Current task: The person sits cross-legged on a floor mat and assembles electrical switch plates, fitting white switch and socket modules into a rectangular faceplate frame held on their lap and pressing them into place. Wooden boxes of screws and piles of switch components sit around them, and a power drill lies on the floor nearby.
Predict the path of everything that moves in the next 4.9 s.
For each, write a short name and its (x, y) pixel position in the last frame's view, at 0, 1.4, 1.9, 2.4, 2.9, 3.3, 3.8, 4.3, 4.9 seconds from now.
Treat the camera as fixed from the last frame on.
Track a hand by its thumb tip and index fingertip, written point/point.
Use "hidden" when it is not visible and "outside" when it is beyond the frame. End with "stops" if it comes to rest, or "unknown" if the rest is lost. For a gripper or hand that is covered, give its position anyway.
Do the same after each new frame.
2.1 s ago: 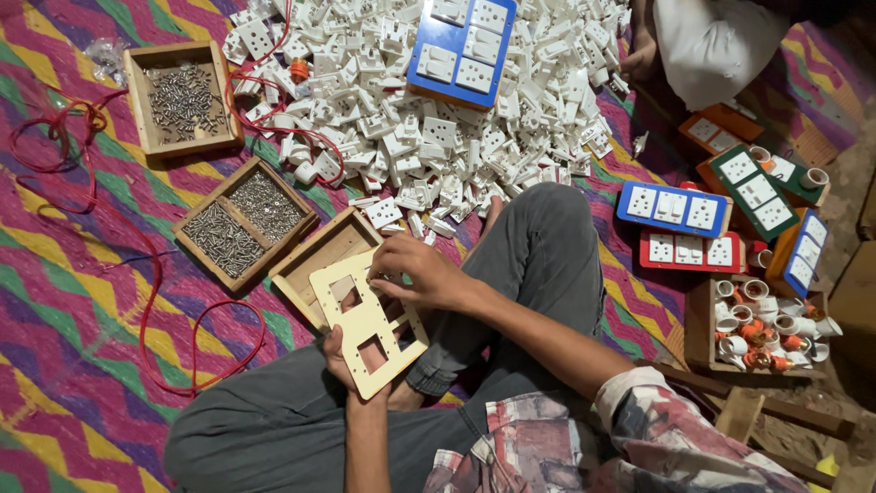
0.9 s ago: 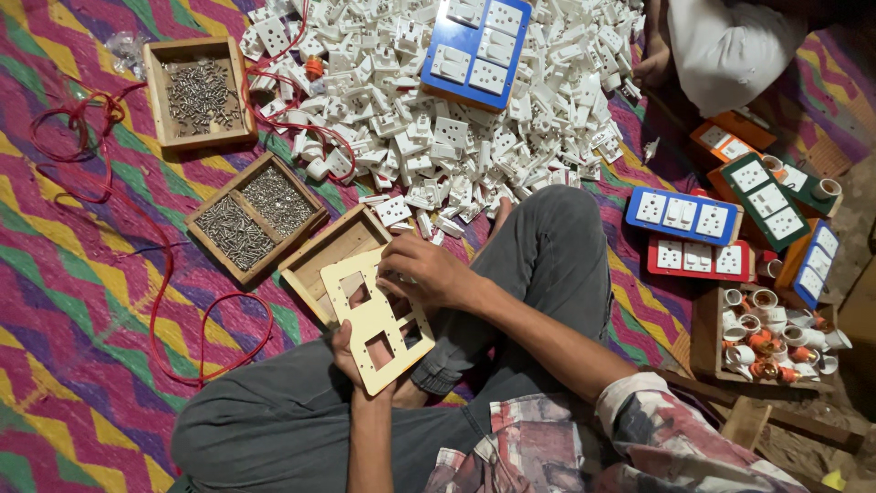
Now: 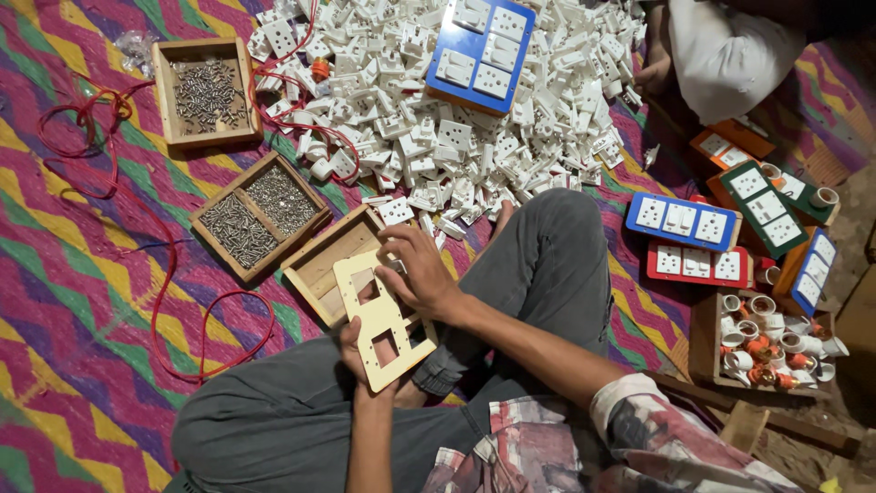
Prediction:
blue and cream faceplate with white socket: (385, 319) (382, 321) (383, 323) (381, 321) (382, 320) (381, 323) (378, 322) (387, 300) (388, 295)
left hand: (354, 321)/(374, 284) (342, 324)/(372, 288) (342, 323)/(375, 282) (344, 320)/(375, 283) (341, 322)/(373, 283) (337, 320)/(372, 280) (333, 328)/(375, 284) (352, 301)/(373, 267) (357, 236)/(369, 217)
right hand: (380, 270)/(386, 255) (373, 270)/(375, 253) (372, 270)/(373, 252) (372, 269)/(372, 252) (372, 272)/(370, 253) (377, 279)/(372, 254) (404, 254)/(410, 218) (682, 122)/(713, 102) (647, 112)/(668, 85)

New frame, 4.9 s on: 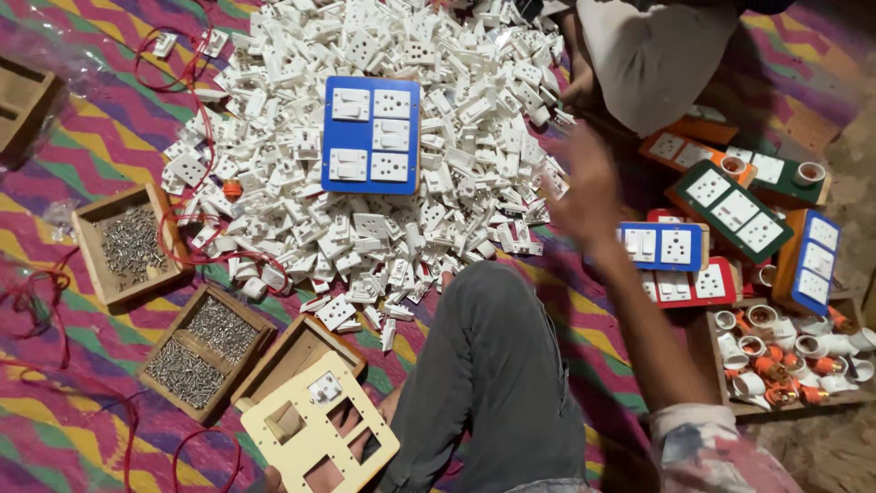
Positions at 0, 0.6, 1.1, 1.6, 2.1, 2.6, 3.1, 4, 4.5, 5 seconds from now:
blue and cream faceplate with white socket: (320, 430) (263, 397) (294, 356) (293, 363) (287, 366) (292, 363) (282, 371) (346, 335) (329, 350) (332, 350)
left hand: (268, 385)/(294, 343) (243, 429)/(229, 397) (260, 418)/(272, 394) (269, 421)/(273, 403) (267, 421)/(273, 401) (268, 419)/(275, 401) (272, 424)/(274, 407) (343, 392)/(338, 384) (333, 379)/(305, 362) (334, 379)/(311, 362)
right hand: (543, 174)/(555, 145) (321, 404)/(293, 391) (323, 331)/(327, 331) (323, 336)/(328, 334) (311, 344)/(313, 340) (320, 339)/(325, 334) (333, 348)/(338, 341) (266, 394)/(244, 380) (160, 407)/(154, 397) (147, 398)/(140, 396)

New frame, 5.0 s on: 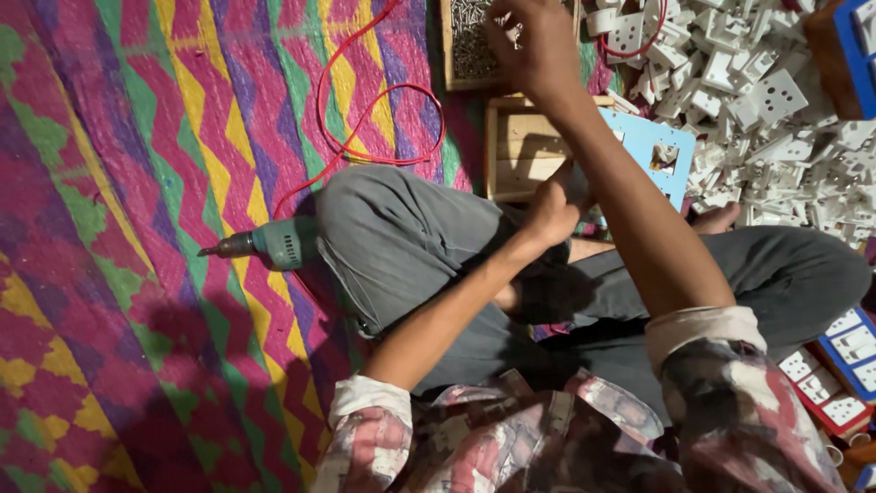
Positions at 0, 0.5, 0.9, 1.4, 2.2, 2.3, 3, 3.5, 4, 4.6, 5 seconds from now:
blue and cream faceplate with white socket: (632, 167) (628, 150) (640, 148) (637, 143) (618, 140) (609, 134) (624, 185) (572, 210) (558, 214) (533, 221) (541, 231)
left hand: (600, 189)/(591, 152) (584, 174)/(584, 153) (590, 172)/(589, 154) (591, 169)/(588, 151) (577, 167)/(575, 152) (567, 164)/(566, 152) (533, 202)/(531, 137) (542, 193)/(584, 175) (534, 196)/(574, 172) (510, 190)/(551, 171) (514, 198)/(546, 187)
right hand: (490, 18)/(491, 8) (675, 145)/(686, 137) (623, 194)/(627, 185) (621, 190)/(624, 181) (598, 215)/(607, 190) (598, 212)/(604, 187) (680, 206)/(693, 174) (608, 193)/(609, 166) (593, 196)/(601, 164) (572, 196)/(590, 169) (615, 89)/(604, 77)

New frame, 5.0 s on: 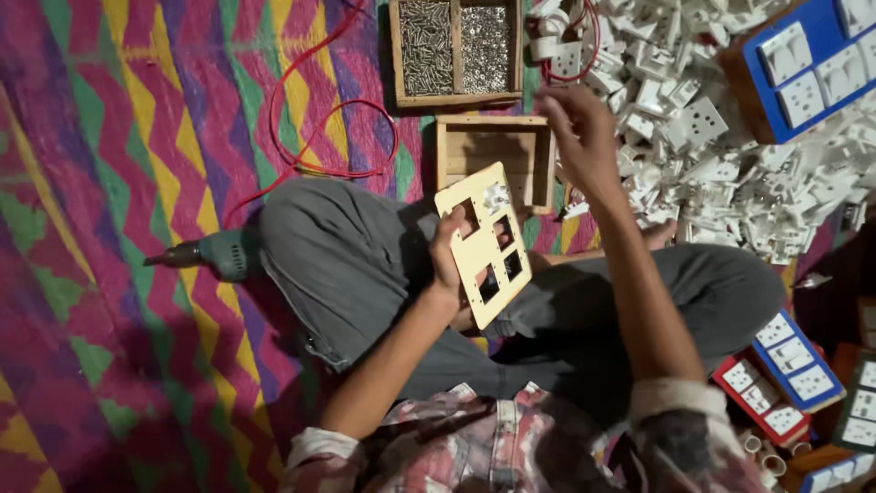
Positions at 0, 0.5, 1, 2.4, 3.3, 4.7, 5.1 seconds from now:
blue and cream faceplate with white socket: (483, 245) (468, 229) (472, 234) (475, 233) (482, 243) (502, 251) (499, 250)
left hand: (454, 212)/(488, 202) (444, 204)/(483, 182) (450, 209)/(487, 188) (446, 199)/(492, 194) (450, 210)/(491, 198) (481, 234)/(519, 213) (462, 234)/(510, 211)
right hand: (547, 109)/(539, 99) (483, 65)/(473, 56) (475, 66)/(481, 46) (554, 212)/(554, 202) (539, 210)/(540, 199) (548, 218)/(552, 205) (562, 216)/(565, 210)

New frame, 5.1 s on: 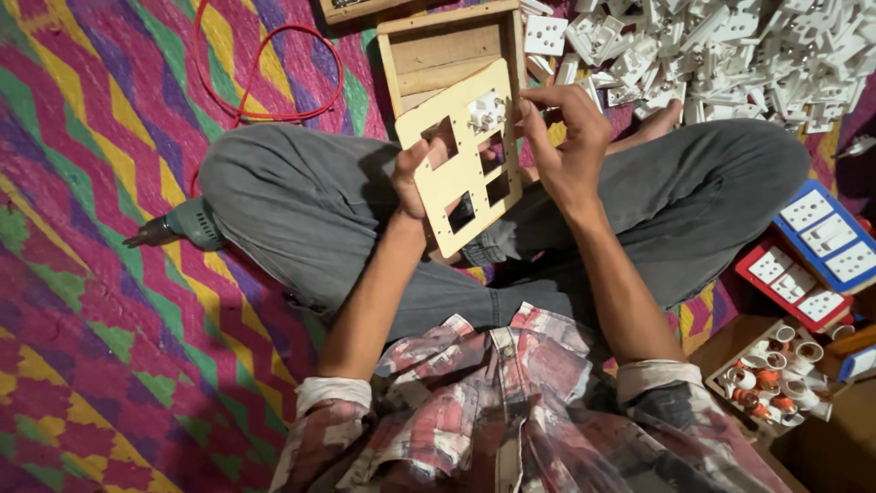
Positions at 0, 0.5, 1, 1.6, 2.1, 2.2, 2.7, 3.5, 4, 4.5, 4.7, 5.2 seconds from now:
blue and cream faceplate with white socket: (461, 159) (449, 158) (445, 157) (442, 157) (446, 159) (444, 156) (439, 154) (446, 156) (451, 156) (446, 155) (450, 156) (454, 157)
left hand: (416, 148)/(472, 113) (398, 147)/(462, 107) (394, 133)/(456, 105) (378, 120)/(454, 102) (382, 121)/(459, 96) (380, 120)/(455, 98) (374, 119)/(445, 99) (383, 121)/(457, 99) (385, 120)/(462, 99) (373, 118)/(454, 98) (382, 121)/(456, 99) (404, 127)/(466, 103)
right hand: (524, 105)/(526, 96) (513, 116)/(517, 101) (503, 116)/(507, 101) (496, 112)/(498, 98) (499, 111)/(503, 96) (497, 111)/(502, 96) (500, 111)/(501, 96) (502, 109)/(508, 97) (502, 109)/(510, 97) (508, 103)/(514, 94) (517, 105)/(518, 92) (514, 104)/(514, 87)

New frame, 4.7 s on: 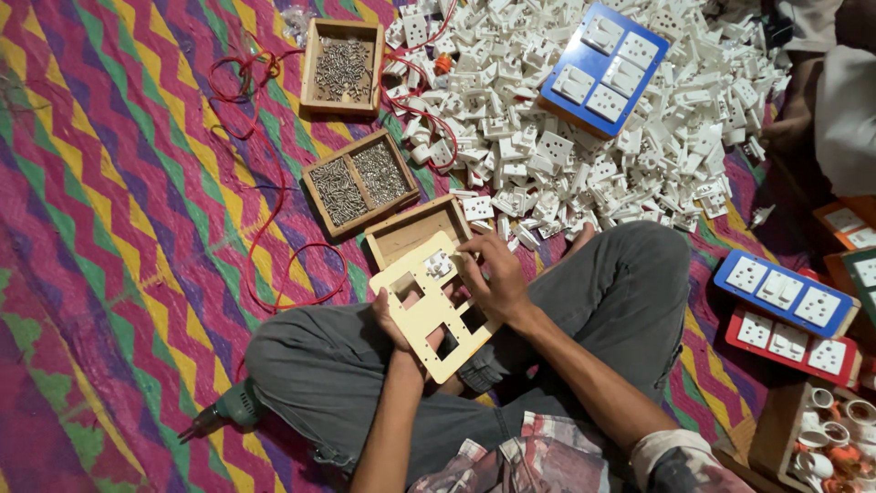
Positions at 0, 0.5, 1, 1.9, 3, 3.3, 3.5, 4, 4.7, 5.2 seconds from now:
blue and cream faceplate with white socket: (435, 305) (439, 305) (440, 304) (435, 307) (430, 310) (431, 309) (431, 311) (435, 308) (449, 297) (446, 289)
left hand: (377, 292)/(432, 265) (394, 292)/(440, 265) (384, 288)/(438, 267) (379, 291)/(438, 270) (369, 293)/(432, 269) (369, 292)/(426, 267) (369, 293)/(431, 269) (372, 290)/(435, 268) (409, 261)/(443, 261) (399, 254)/(443, 242)
right hand: (466, 256)/(464, 249) (466, 256)/(463, 246) (460, 259)/(458, 252) (461, 262)/(462, 254) (454, 264)/(455, 264) (454, 264)/(452, 257) (454, 266)/(454, 259) (456, 263)/(457, 253) (473, 255)/(463, 243) (465, 251)/(463, 238)

